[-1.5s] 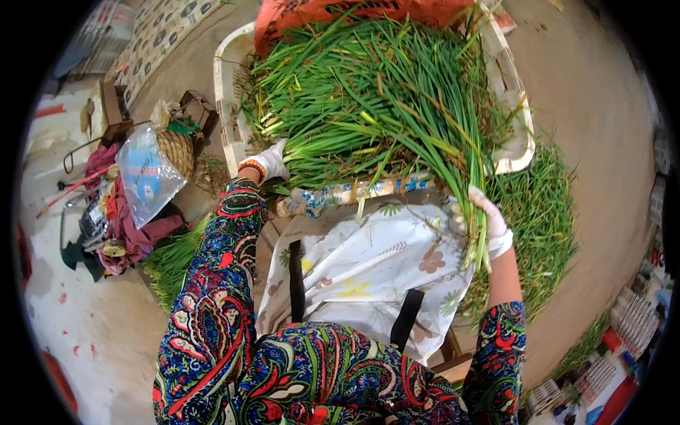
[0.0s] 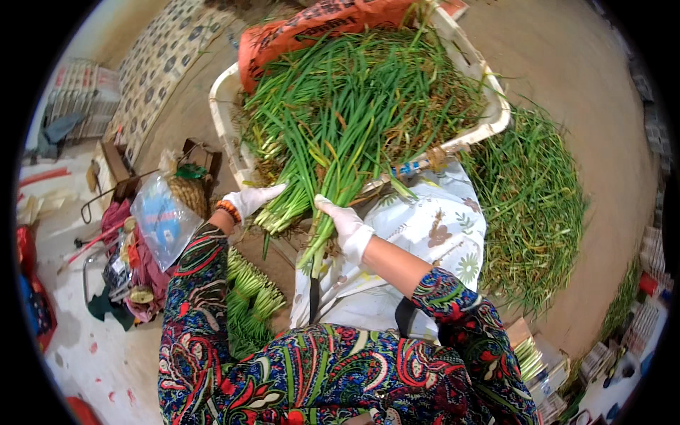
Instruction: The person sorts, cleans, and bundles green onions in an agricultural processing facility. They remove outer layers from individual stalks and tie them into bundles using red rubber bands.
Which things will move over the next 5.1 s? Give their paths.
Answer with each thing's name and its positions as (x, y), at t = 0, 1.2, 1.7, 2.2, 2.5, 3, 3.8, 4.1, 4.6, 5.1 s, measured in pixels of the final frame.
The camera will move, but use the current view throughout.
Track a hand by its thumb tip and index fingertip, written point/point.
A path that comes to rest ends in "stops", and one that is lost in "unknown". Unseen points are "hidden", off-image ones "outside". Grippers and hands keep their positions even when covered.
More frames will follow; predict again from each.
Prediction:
bunch of untrimmed green onions: (345, 175) (480, 107) (469, 120) (458, 119) stops
thick bunch of untrimmed green onions: (292, 170) (417, 95) (416, 110) (424, 112) stops
handful of green onion stalks: hidden hidden hidden (485, 129) (514, 116) (476, 211) (430, 167) (443, 174) (416, 192) (386, 197)
left hand: (276, 194)/(286, 187) (453, 137)/(428, 133) (445, 152)/(444, 155) (478, 148)/(476, 127) (467, 169)/(465, 146) (488, 221)/(491, 227) (449, 169)/(458, 178) (451, 223)/(463, 232) (402, 241)/(406, 256) (386, 222)/(398, 230)
right hand: (316, 199)/(314, 203) (482, 122)/(470, 118) (488, 130)/(482, 143) (493, 152)/(504, 171) (534, 145)/(525, 161) (458, 268)/(456, 262) (510, 264)/(522, 248) (441, 227)/(428, 227) (457, 211)/(435, 214) (419, 236)/(416, 244)

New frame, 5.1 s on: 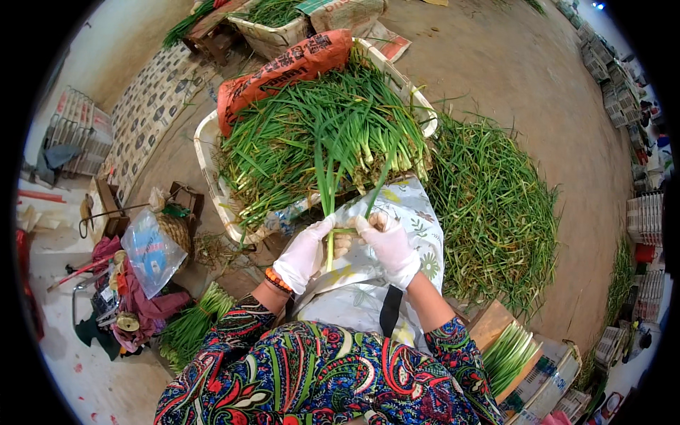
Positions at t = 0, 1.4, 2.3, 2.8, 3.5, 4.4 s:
handful of green onion stalks: (328, 197) (305, 191) (348, 183) (313, 176) (337, 178) (326, 174)
green onion stalk: hidden (405, 130) (373, 196) (342, 185) (360, 192) (347, 190)
left hand: (330, 216)/(343, 224) (328, 200)/(347, 198) (377, 207)/(382, 211) (340, 182)/(359, 179) (361, 202)/(380, 206) (354, 191)/(371, 197)
right hand: (358, 223)/(359, 232) (411, 147)/(423, 158) (383, 249)/(375, 266) (466, 237)/(454, 235) (383, 235)/(358, 247) (404, 215)/(388, 221)

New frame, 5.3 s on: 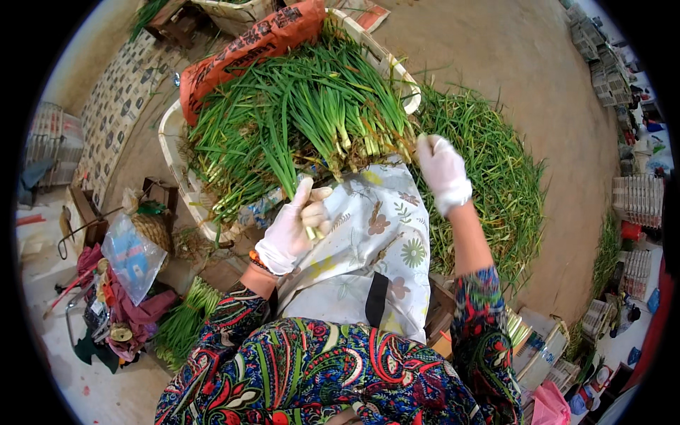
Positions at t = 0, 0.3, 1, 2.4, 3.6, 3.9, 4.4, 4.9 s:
handful of green onion stalks: (287, 175) (284, 168) (297, 170) (288, 170) (298, 159) (291, 158) (289, 186) (253, 200)
green onion stalk: hidden (405, 106) (342, 181) (359, 179) (337, 178) (346, 172) hidden hidden
left hand: (310, 182)/(332, 192) (303, 179)/(326, 180) (327, 185)/(340, 190) (312, 179)/(328, 181) (324, 162)/(325, 167) (313, 172)/(325, 173) (301, 206)/(317, 213) (259, 229)/(276, 238)
right hand: (417, 146)/(420, 157) (423, 122)/(432, 132) (361, 237)/(353, 244) (371, 220)/(346, 234) (457, 219)/(440, 209) (362, 216)/(350, 231) (323, 229)/(338, 220) (422, 129)/(402, 152)

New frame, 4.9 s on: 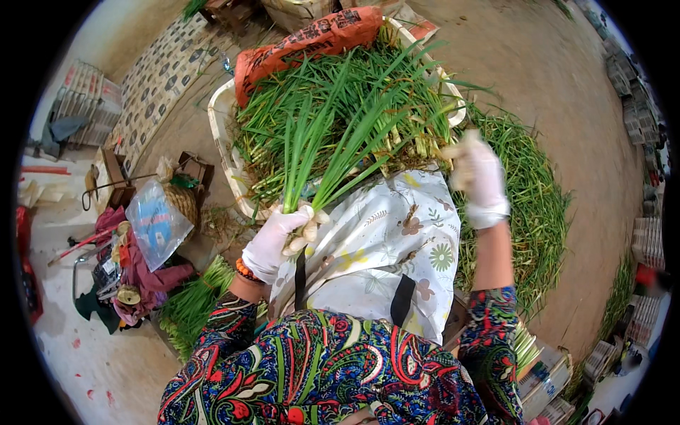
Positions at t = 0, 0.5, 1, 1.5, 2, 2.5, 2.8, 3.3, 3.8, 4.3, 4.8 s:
handful of green onion stalks: (306, 178) (308, 147) (326, 149) (359, 149) (364, 157) (355, 149) (320, 127) (324, 150) (325, 152) (341, 155) (351, 170)
green onion stalk: hidden hidden (449, 114) (388, 168) (387, 183) (381, 178) (357, 145) (399, 139) hidden hidden hidden
green onion stalk: hidden hidden hidden hidden hidden hidden hidden hidden hidden (444, 132) (401, 178)
yellowish onion leaf: hidden hidden hidden hidden hidden (436, 164) (519, 195) hidden hidden hidden hidden
left hand: (308, 206)/(322, 219) (330, 154)/(345, 142) (337, 165)/(359, 160) (380, 168)/(398, 170) (379, 177)/(372, 190) (366, 159)/(390, 161) (338, 132)/(363, 128) (335, 166)/(362, 165) (333, 173)/(353, 175) (344, 174)/(360, 171) (372, 183)/(388, 189)
right hand: (474, 137)/(453, 156) (490, 184)/(485, 190) (455, 137)/(456, 143) (397, 224)/(393, 228) (398, 191)/(385, 204) (435, 188)/(411, 190) (506, 215)/(495, 211) (399, 200)/(397, 208) (376, 240)/(378, 236) (446, 160)/(455, 174) (401, 229)/(394, 250)

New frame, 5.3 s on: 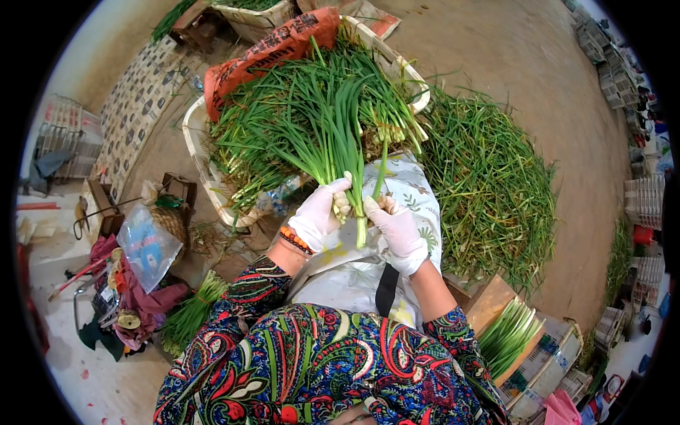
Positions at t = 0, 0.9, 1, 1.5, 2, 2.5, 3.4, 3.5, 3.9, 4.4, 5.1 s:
handful of green onion stalks: (322, 165) (307, 164) (312, 166) (303, 159) (303, 158) (308, 180) (287, 147) (296, 147) (293, 167) (317, 155) (328, 150)
green onion stalk: (355, 181) (339, 179) (338, 182) (329, 180) (334, 182) (331, 163) hidden hidden hidden hidden hidden
few green onions with a yellow leaf: hidden hidden hidden hidden hidden hidden (411, 74) (393, 92) (373, 153) (364, 156) (365, 169)
left hand: (346, 174)/(349, 179) (330, 175)/(338, 177) (337, 180)/(343, 181) (323, 167)/(339, 171) (332, 170)/(340, 174) (330, 193)/(350, 197) (301, 166)/(314, 161) (305, 165)/(319, 163) (308, 177)/(323, 177) (343, 162)/(355, 170) (353, 165)/(355, 164)
right hand: (369, 202)/(364, 210) (351, 225)/(365, 224) (350, 225)/(359, 227) (379, 193)/(364, 201) (403, 219)/(408, 201) (356, 203)/(341, 212) (438, 108)/(439, 121) (420, 147)/(428, 151) (389, 194)/(402, 182) (376, 158)/(372, 167) (380, 160)/(377, 176)

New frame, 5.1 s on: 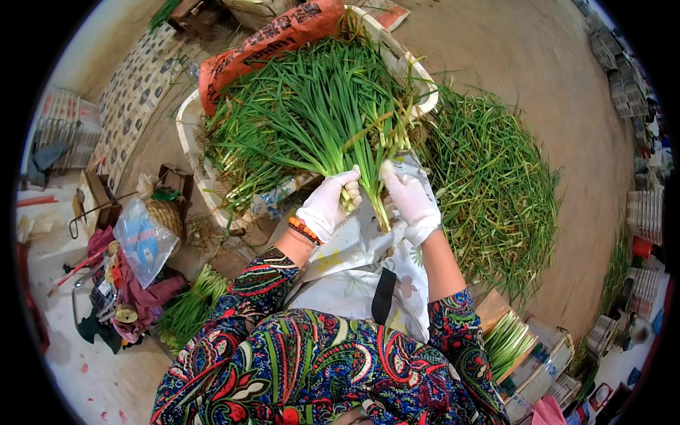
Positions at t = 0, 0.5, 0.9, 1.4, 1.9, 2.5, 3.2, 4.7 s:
handful of green onion stalks: (329, 154) (339, 152) (333, 137) (338, 130) (333, 141) (315, 172) (313, 168) (273, 201)
few green onions with a yellow leaf: (368, 175) (367, 185) (368, 172) (376, 162) (369, 172) (348, 191) (346, 201) hidden
loose outer onion leaves: hidden (385, 153) (419, 150) (463, 184) hidden hidden hidden hidden
left hand: (355, 171)/(357, 170) (361, 165)/(362, 172) (357, 148)/(373, 152) (362, 140)/(377, 144) (354, 149)/(371, 155) (340, 185)/(347, 186) (332, 185)/(343, 187) (289, 231)/(307, 227)
right hand: (384, 167)/(380, 183) (374, 183)/(375, 184) (407, 180)/(393, 181) (450, 217)/(437, 217) (432, 200)/(410, 217) (368, 245)/(374, 240) (361, 201)/(358, 208) (320, 209)/(339, 196)

